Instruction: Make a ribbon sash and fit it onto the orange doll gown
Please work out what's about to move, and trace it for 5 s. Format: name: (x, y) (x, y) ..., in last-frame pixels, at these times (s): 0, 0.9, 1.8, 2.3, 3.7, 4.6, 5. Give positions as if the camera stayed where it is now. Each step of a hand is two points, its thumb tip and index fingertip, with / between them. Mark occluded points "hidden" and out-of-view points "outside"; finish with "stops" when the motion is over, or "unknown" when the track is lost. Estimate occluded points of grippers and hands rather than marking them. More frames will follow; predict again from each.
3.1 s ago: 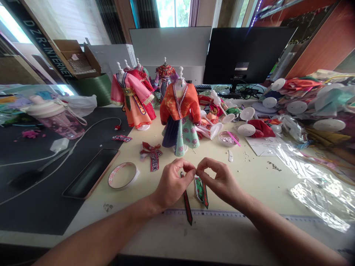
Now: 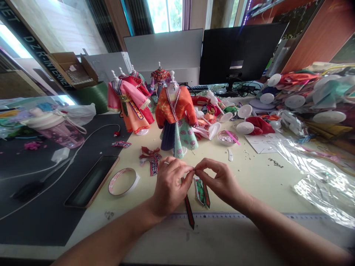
red and dark green striped ribbon: (206, 191) (206, 191) (204, 189) (204, 186) (216, 204) stops
right hand: (197, 171)/(197, 176) (197, 171)/(196, 177) (196, 171)/(195, 175) (199, 166)/(198, 170) (213, 178)/(211, 171) (217, 149)/(216, 152) (227, 134)/(229, 136)

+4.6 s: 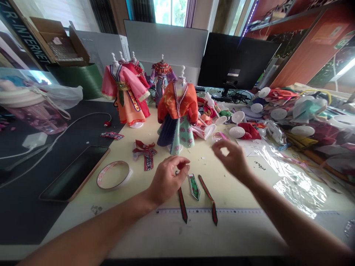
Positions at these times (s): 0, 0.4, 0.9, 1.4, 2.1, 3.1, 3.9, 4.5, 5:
red and dark green striped ribbon: (181, 199) (181, 199) (181, 199) (181, 199) (187, 194) (192, 186) (192, 186) (194, 185) (194, 184)
left hand: (187, 166)/(189, 164) (186, 163)/(188, 165) (174, 168)/(178, 167) (174, 171)/(177, 175) (187, 171)/(189, 165) (187, 168)/(189, 167) (190, 171)/(188, 174) (188, 166)/(189, 168) (189, 167)/(192, 169)
right hand: (214, 148)/(212, 152) (221, 136)/(222, 138) (197, 160)/(199, 163) (195, 167)/(194, 171) (187, 175)/(186, 178) (192, 171)/(194, 176) (193, 174)/(193, 177) (192, 168)/(194, 173) (193, 168)/(193, 173)

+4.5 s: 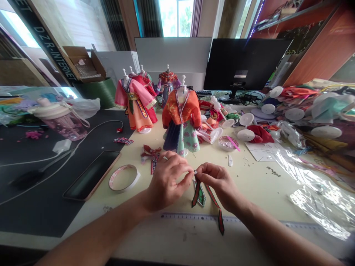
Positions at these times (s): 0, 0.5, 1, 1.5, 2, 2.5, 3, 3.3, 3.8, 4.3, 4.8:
red and dark green striped ribbon: (197, 190) (198, 189) (197, 190) (197, 189) (197, 190) (197, 189) (197, 183) (183, 210) (185, 204) (187, 201) (190, 195)
left hand: (191, 170)/(192, 172) (192, 172)/(195, 173) (190, 171)/(193, 174) (192, 170)/(193, 175) (191, 170)/(191, 176) (190, 168)/(191, 174) (182, 156)/(185, 160) (181, 153)/(183, 157) (183, 168)/(185, 175) (182, 205)/(177, 214) (182, 207)/(180, 215)
right hand: (196, 172)/(198, 177) (196, 173)/(197, 177) (196, 174)/(195, 178) (196, 173)/(195, 177) (195, 175)/(195, 180) (195, 172)/(196, 176) (198, 177)/(199, 182) (186, 193)/(188, 198) (189, 182)/(185, 185) (190, 180)/(185, 183) (195, 177)/(189, 173)

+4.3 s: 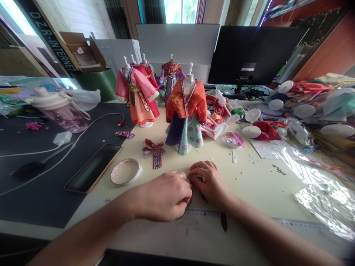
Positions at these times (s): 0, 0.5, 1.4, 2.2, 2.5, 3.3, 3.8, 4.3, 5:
left hand: (185, 201)/(180, 210) (185, 203)/(183, 211) (199, 171)/(195, 177) (197, 172)/(198, 173) (196, 174)/(198, 176) (196, 209)/(189, 203) (196, 203)/(188, 198) (198, 198)/(192, 194) (202, 210)/(196, 196)
right hand: (193, 176)/(188, 179) (198, 173)/(192, 169) (201, 174)/(197, 177) (243, 137)/(240, 139) (239, 141)/(236, 141) (212, 167)/(210, 168) (201, 177)/(201, 175) (207, 178)/(207, 180) (205, 176)/(206, 176)

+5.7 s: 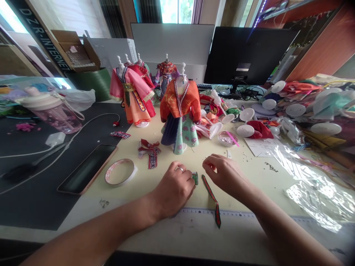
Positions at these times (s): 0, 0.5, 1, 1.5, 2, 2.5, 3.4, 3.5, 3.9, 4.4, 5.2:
green pointed fabric tab with silver trim: (195, 179) (194, 169) (192, 173) (191, 176) (193, 179) (193, 178) (189, 176) (189, 175) (191, 172) (191, 171) (189, 177)
left hand: (192, 181)/(189, 188) (193, 177)/(190, 180) (189, 164)/(189, 164) (190, 171)/(191, 174) (189, 173)/(191, 175) (191, 172)/(191, 175) (190, 169)/(190, 172) (190, 169)/(190, 173) (190, 170)/(190, 175) (190, 169)/(190, 175) (193, 168)/(192, 170)
right hand: (207, 165)/(207, 172) (194, 168)/(200, 177) (194, 174)/(194, 182) (195, 173)/(195, 178) (197, 174)/(197, 181) (197, 173)/(198, 180) (197, 170)/(192, 174) stops

